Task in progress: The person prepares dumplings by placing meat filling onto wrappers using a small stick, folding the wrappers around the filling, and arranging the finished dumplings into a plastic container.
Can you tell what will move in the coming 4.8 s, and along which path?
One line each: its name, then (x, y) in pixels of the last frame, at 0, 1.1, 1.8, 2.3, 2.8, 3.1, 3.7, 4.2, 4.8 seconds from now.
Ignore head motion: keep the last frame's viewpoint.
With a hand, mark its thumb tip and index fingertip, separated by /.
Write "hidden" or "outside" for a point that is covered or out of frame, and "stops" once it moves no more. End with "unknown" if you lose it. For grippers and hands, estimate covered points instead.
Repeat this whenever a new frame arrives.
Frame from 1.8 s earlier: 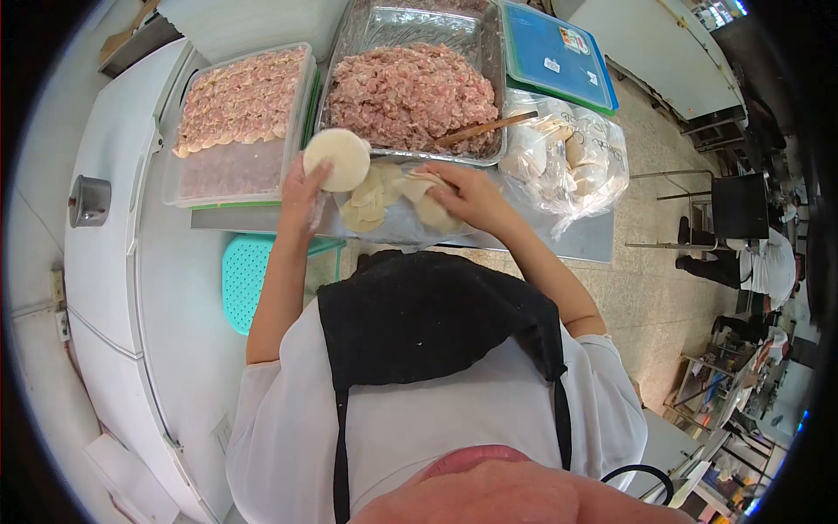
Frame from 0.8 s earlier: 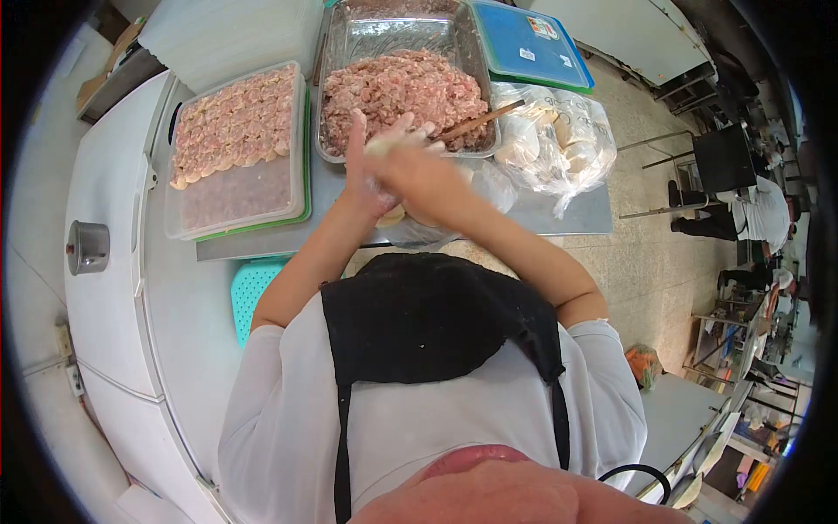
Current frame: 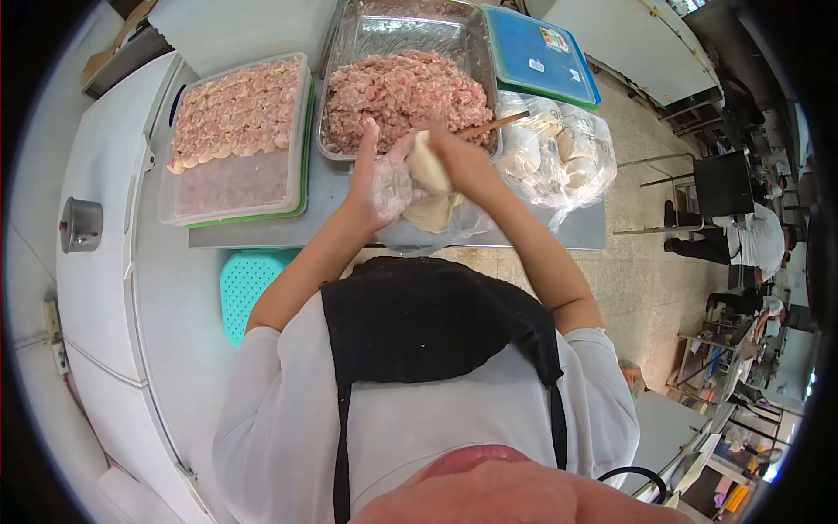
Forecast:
wooden spreading stick: (487, 127) (487, 127) (487, 127) (475, 133) (489, 134) (497, 122) (454, 151) (462, 152) (450, 108)
stack of round dumpling wrappers: (428, 162) (421, 204) (412, 202) stops
round dumpling wrapper: hidden hidden (413, 175) (419, 196) (409, 182) (406, 169) (356, 152) (345, 109) (405, 93)
left hand: (361, 122)/(424, 125) (403, 183)/(400, 169) (394, 162)/(385, 162) (397, 202)/(407, 185) (402, 167)/(397, 159) (389, 149)/(388, 145) (334, 128)/(342, 117) (322, 90)/(331, 80) (363, 71)/(393, 65)
right hand: (436, 154)/(429, 138) (476, 178)/(478, 178) (448, 172)/(447, 160) (498, 135)/(498, 124) (515, 138)/(516, 138) (524, 118)/(526, 121) (473, 153)/(476, 155) (484, 150)/(496, 154) (470, 123)/(469, 110)

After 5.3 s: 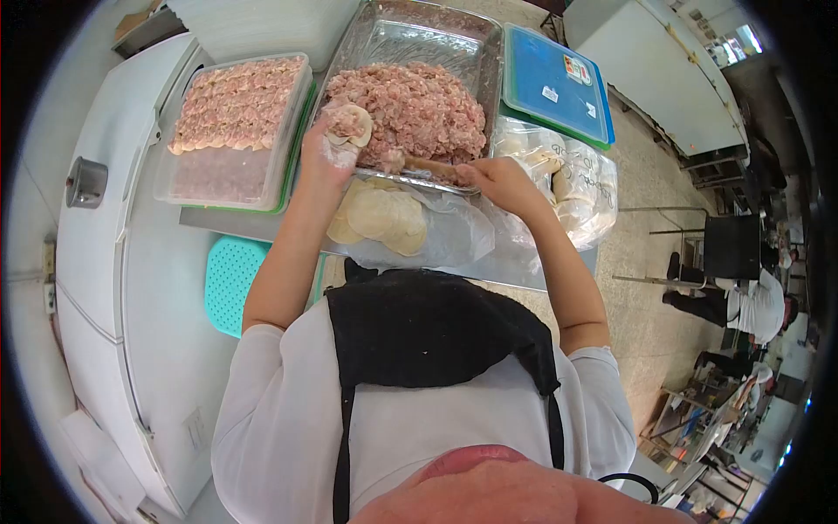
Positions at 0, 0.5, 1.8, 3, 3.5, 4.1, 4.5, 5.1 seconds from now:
wooden spreading stick: (429, 166) (444, 132) (481, 130) (363, 179) (400, 183) (460, 178) (473, 165) (449, 179)
round dumpling wrapper: (348, 126) (397, 127) (389, 134) (242, 164) (261, 154) stops
round dumpling wrapper: hidden hidden hidden hidden hidden hidden (389, 216) (353, 188)
left hand: (327, 108)/(341, 96) (364, 79)/(394, 77) (418, 151)/(409, 104) (240, 179)/(232, 140) (257, 163)/(247, 118) (264, 149)/(264, 133) (383, 228)/(384, 208) (342, 165)/(349, 165)
right hand: (463, 167)/(473, 177) (486, 155)/(484, 137) (516, 155)/(512, 147) (401, 219)/(412, 204) (431, 220)/(440, 206) (480, 186)/(486, 188) (493, 169)/(495, 171) (475, 185)/(483, 192)

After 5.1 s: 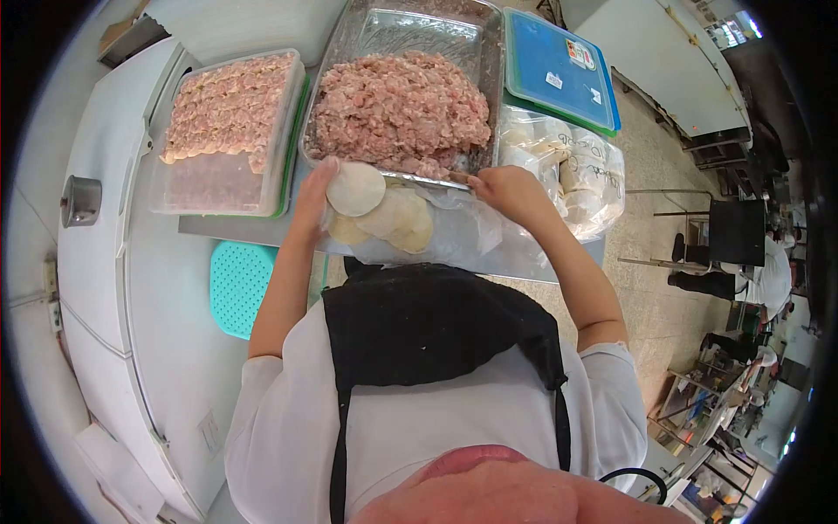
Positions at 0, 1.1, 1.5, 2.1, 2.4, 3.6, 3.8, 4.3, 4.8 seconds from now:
wooden spreading stick: (454, 176) (407, 124) (455, 136) (478, 135) (447, 153) (405, 170) (417, 166) (490, 127) (491, 168)
round dumpling wrapper: (355, 189) (358, 117) (400, 123) (397, 129) (408, 142) (233, 165) (245, 158) stops
left hand: (342, 166)/(349, 164) (315, 64)/(361, 65) (423, 142)/(415, 84) (425, 145)/(401, 110) (441, 168)/(430, 116) (233, 178)/(219, 142) (244, 166)/(229, 129) (310, 181)/(310, 149) (392, 216)/(386, 209)
right hand: (481, 181)/(490, 187) (456, 148)/(461, 138) (506, 162)/(498, 157) (509, 146)/(508, 141) (506, 174)/(491, 161) (431, 210)/(435, 198) (440, 204)/(443, 195) (517, 129)/(523, 131) (525, 167)/(528, 168)

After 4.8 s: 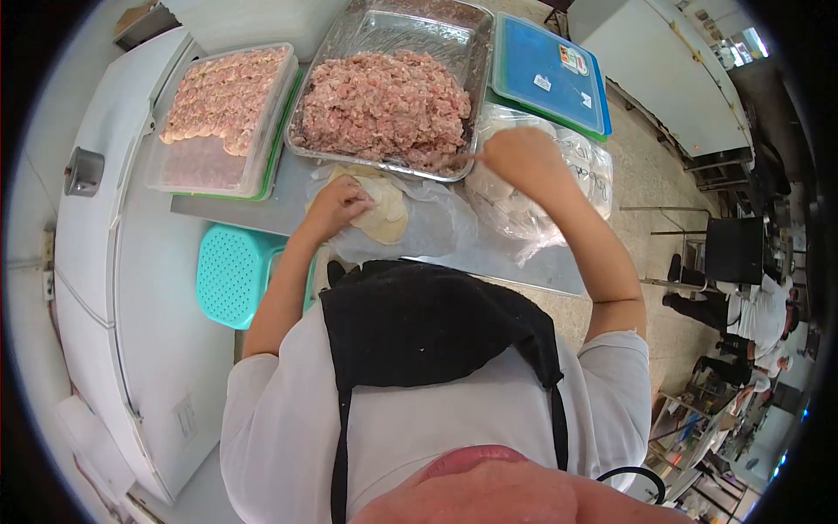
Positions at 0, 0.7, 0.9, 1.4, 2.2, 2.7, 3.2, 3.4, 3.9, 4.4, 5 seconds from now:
wooden spreading stick: (462, 157) (415, 160) (392, 154) (367, 89) (399, 95) (410, 127) (437, 125) (447, 112) (291, 133) (268, 152) (351, 154)
round dumpling wrapper: (364, 203) (343, 196) (328, 162) (335, 91) (341, 96) (374, 117) (366, 108) (354, 114) (255, 131) (187, 150) (220, 141)
left hand: (366, 205)/(361, 197) (337, 184)/(342, 183) (312, 148)/(321, 148) (304, 68)/(329, 61) (306, 56)/(340, 55) (399, 137)/(391, 100) (389, 124)/(375, 98) (376, 125)/(370, 82) (265, 159)/(268, 129) (191, 168)/(188, 141) (222, 147)/(207, 112)
right hand: (497, 157)/(500, 159) (429, 160)/(441, 164) (410, 150)/(429, 157) (379, 106)/(387, 112) (440, 122)/(438, 103) (461, 148)/(454, 135) (482, 138)/(482, 129) (492, 139)/(491, 126) (337, 143)/(342, 120) (289, 177)/(301, 153) (373, 183)/(381, 169)

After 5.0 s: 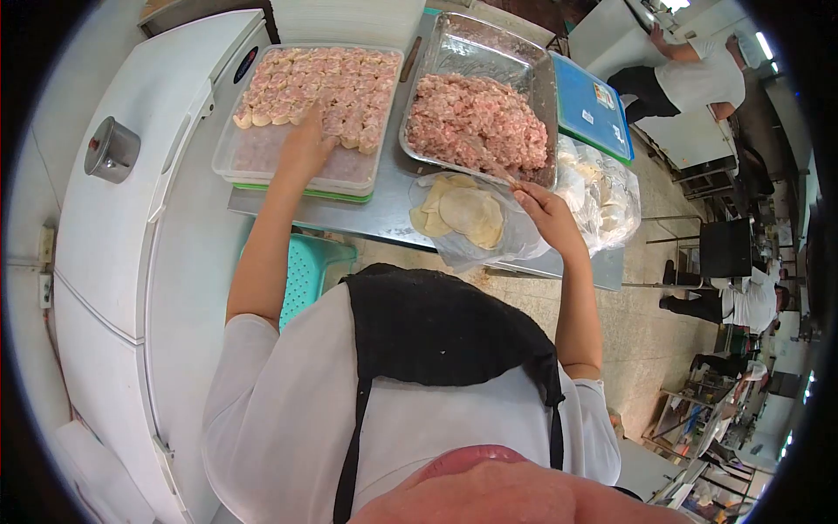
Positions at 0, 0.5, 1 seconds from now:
wooden spreading stick: (494, 165) (545, 169) (552, 178)
left hand: (334, 138)/(318, 98) (479, 203)/(480, 190) (488, 204)/(485, 200)
right hand: (520, 191)/(517, 181) (561, 169)/(562, 171) (567, 185)/(566, 185)

